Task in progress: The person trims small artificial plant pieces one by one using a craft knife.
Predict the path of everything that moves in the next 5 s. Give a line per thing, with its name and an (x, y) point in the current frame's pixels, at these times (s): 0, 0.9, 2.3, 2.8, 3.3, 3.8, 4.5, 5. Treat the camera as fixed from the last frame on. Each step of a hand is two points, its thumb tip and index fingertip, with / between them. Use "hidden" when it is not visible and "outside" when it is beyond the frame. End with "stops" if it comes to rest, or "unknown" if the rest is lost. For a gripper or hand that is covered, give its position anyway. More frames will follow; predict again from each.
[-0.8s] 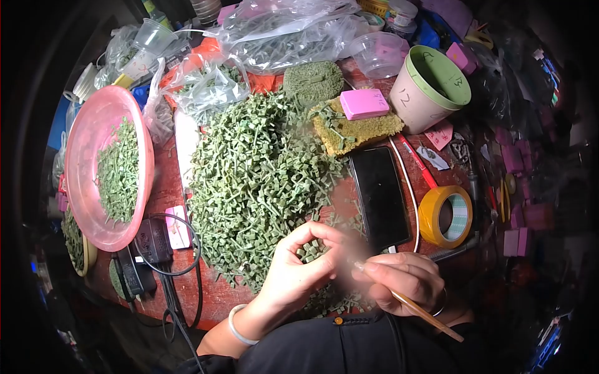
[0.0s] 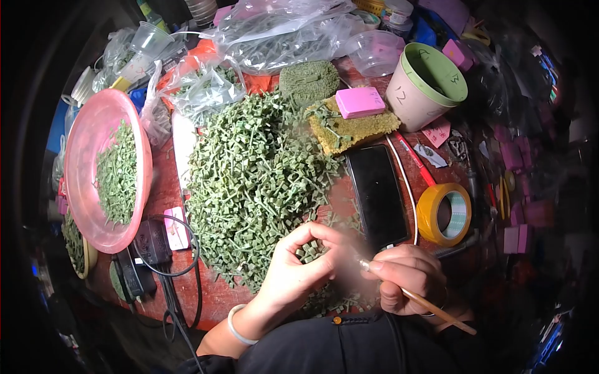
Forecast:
wooden-handled craft knife: (412, 295) (401, 298) (416, 253) (357, 254) (354, 237) (364, 239) (389, 242) (389, 244)
small green plastic plant piece: (344, 254) (345, 253) (336, 245) hidden hidden hidden hidden hidden
small green plastic plant piece: hidden hidden hidden hidden hidden hidden (343, 229) (340, 241)
left hand: (342, 250)/(340, 240) (343, 254)/(340, 244) (334, 254)/(337, 242) (285, 224)/(296, 210) (299, 223)/(299, 226) (335, 241)/(329, 240) (333, 246)/(324, 234) (341, 253)/(334, 244)
right hand: (366, 292)/(376, 267) (362, 280)/(367, 267) (386, 249)/(380, 242) (349, 252)/(346, 242) (347, 243)/(345, 235) (355, 246)/(354, 240) (360, 243)/(369, 237) (355, 250)/(372, 241)

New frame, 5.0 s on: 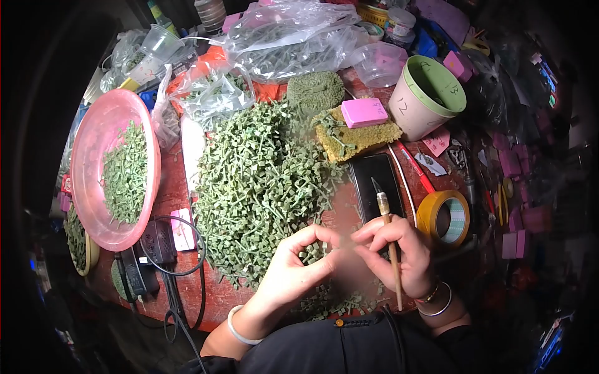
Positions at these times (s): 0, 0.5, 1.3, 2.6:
wooden-handled craft knife: (391, 246) (411, 244) (406, 273) (421, 260)
small green plastic plant piece: (344, 243) (340, 238) (332, 247) (345, 259)
left hand: (345, 255)/(339, 246) (337, 248)/(333, 236) (318, 236)/(332, 231) (335, 247)/(342, 249)
right hand: (358, 252)/(375, 242) (379, 245)/(377, 229) (369, 267)/(366, 250) (379, 268)/(379, 253)

